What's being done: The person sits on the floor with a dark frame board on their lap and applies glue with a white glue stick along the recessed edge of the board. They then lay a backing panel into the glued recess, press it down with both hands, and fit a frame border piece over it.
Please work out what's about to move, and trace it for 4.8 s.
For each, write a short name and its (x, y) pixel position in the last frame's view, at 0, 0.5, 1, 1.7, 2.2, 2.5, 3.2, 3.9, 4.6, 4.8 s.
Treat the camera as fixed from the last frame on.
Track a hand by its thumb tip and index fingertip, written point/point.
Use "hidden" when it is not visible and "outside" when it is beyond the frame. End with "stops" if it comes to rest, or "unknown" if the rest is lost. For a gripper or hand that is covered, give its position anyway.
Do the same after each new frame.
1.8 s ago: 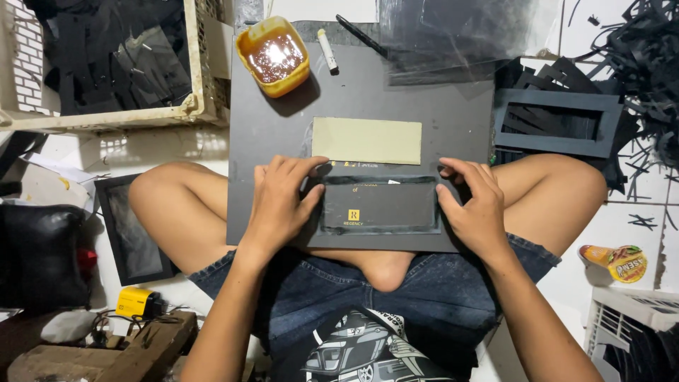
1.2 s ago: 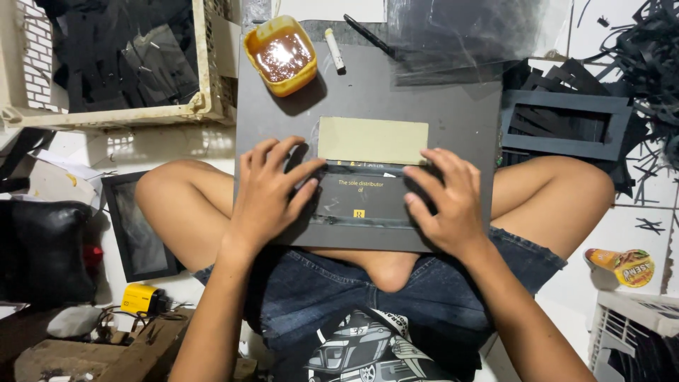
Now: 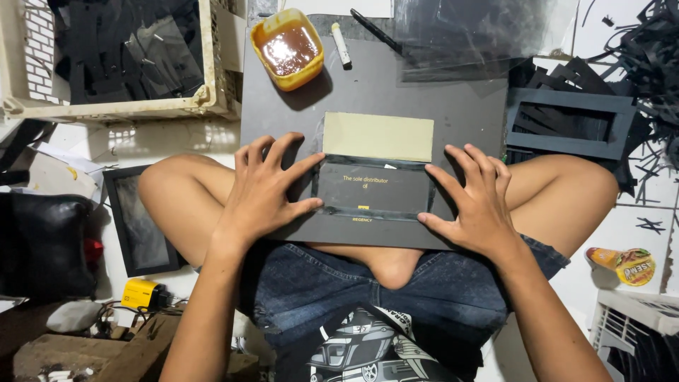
black frame with clear plastic window: (375, 188) (374, 190) (372, 189) (372, 191) (373, 189) (373, 189) (379, 150) (379, 144) (381, 145) (379, 137)
left hand: (319, 203)/(322, 156) (318, 211)/(320, 161) (307, 185)/(317, 160) (313, 200)/(316, 166) (307, 192)/(315, 163) (308, 176)/(313, 155) (317, 122)/(316, 118) (320, 139)/(324, 119) (320, 114)/(318, 111) (316, 106)/(314, 104)
right hand: (416, 211)/(426, 165) (420, 211)/(426, 167) (426, 208)/(429, 169) (426, 210)/(429, 169) (442, 199)/(446, 162) (434, 185)/(438, 161) (448, 135)/(452, 134) (442, 143)/(433, 124) (443, 123)/(446, 119) (448, 122)/(449, 116)

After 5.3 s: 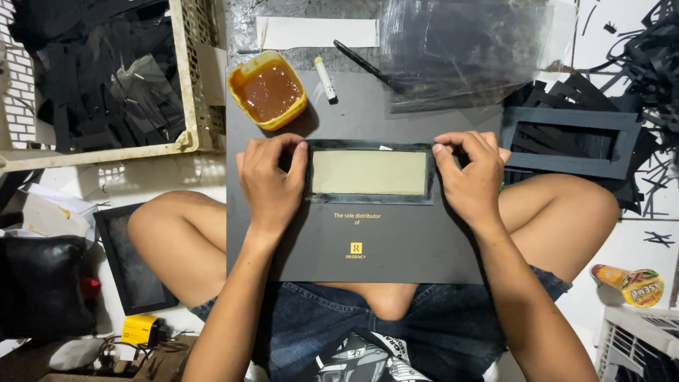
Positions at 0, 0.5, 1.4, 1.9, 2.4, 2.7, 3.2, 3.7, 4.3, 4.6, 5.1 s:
left hand: (303, 142)/(303, 143) (304, 143)/(302, 143) (307, 147)/(302, 147) (298, 181)/(296, 174) (303, 200)/(307, 204) (301, 201)/(306, 206) (307, 219)/(310, 206) (314, 220)/(318, 201) (320, 222)/(311, 193) (323, 224)/(310, 196) (316, 182)/(313, 154)
right hand: (436, 147)/(436, 144) (434, 146)/(435, 145) (434, 148)/(437, 146) (452, 168)/(449, 158) (430, 207)/(426, 206) (428, 211)/(423, 211) (427, 216)/(423, 209) (424, 218)/(416, 205) (343, 210)/(335, 183) (318, 197)/(303, 164) (329, 192)/(317, 145)

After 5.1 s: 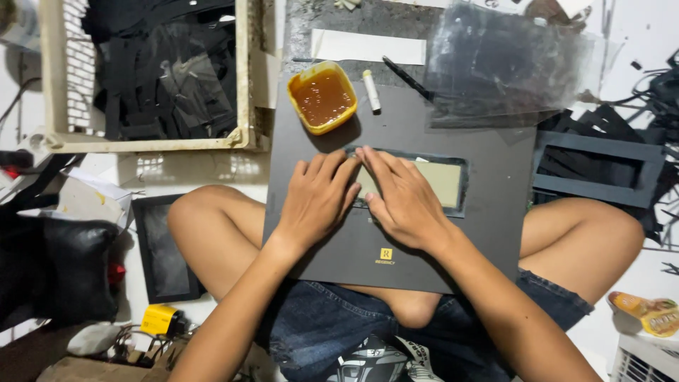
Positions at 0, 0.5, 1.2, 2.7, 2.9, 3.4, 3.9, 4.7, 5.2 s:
left hand: (357, 182)/(357, 156) (363, 184)/(363, 157) (361, 186)/(360, 153) (364, 199)/(359, 151) (363, 200)/(359, 152) (359, 200)/(359, 151) (352, 201)/(356, 152) (346, 193)/(352, 155) (349, 195)/(353, 154)
right hand: (369, 193)/(364, 146) (414, 196)/(419, 153) (457, 200)/(478, 158) (448, 195)/(455, 155) (450, 199)/(460, 157) (459, 212)/(467, 160) (458, 213)/(466, 162) (384, 200)/(375, 170) (422, 200)/(429, 156)

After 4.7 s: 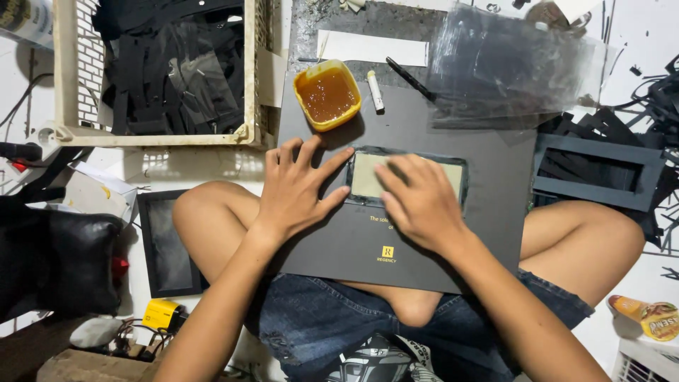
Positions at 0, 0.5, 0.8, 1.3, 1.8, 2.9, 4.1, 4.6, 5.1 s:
black frame with clear plastic window: (407, 180) (405, 180) (407, 179) (408, 175) (404, 175) (413, 175) (424, 182) (409, 202) (394, 208)
left hand: (346, 189)/(352, 151) (349, 190)/(353, 150) (349, 188)/(353, 149) (391, 189)/(398, 149) (394, 192)/(398, 147) (330, 192)/(304, 150) (382, 185)/(380, 186) (323, 171)/(323, 169) (354, 229)/(350, 176)
right hand: (383, 195)/(374, 165) (421, 197)/(428, 153) (448, 196)/(462, 155) (419, 196)/(428, 152) (405, 198)/(410, 153) (474, 189)/(510, 157) (478, 166)/(475, 159) (494, 169)/(483, 161) (428, 227)/(435, 177)

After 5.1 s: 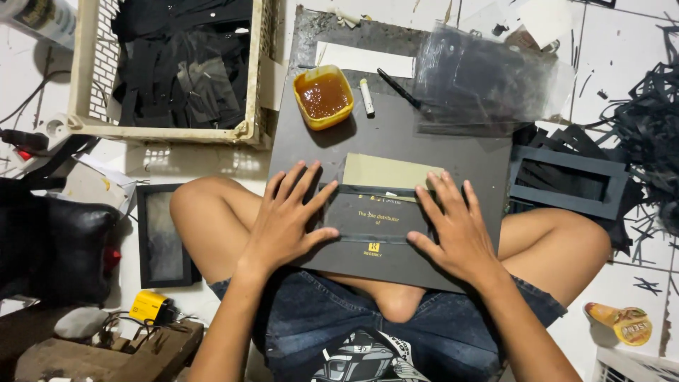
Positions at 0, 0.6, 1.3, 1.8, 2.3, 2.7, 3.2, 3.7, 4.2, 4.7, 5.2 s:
black frame with clear plastic window: (378, 214) (367, 200) (329, 197) (203, 243) (152, 249) (159, 249) (141, 251) (160, 242) stops
left hand: (340, 232)/(338, 181) (320, 200)/(323, 166) (255, 183)/(252, 155) (134, 285)/(138, 281) (148, 304)/(148, 302) (163, 298)/(152, 301) (156, 313)/(144, 296) (170, 304)/(151, 299) (174, 300)/(158, 298) (171, 304)/(159, 298) (258, 225)/(256, 242)
right hand: (409, 234)/(416, 187) (422, 212)/(437, 177) (414, 183)/(406, 155) (237, 199)/(233, 174) (124, 201)/(110, 198) (147, 201)/(129, 198) (163, 188)/(139, 199) (169, 189)/(167, 187) (168, 190)/(174, 185) (151, 189)/(145, 184) (376, 220)/(373, 201)

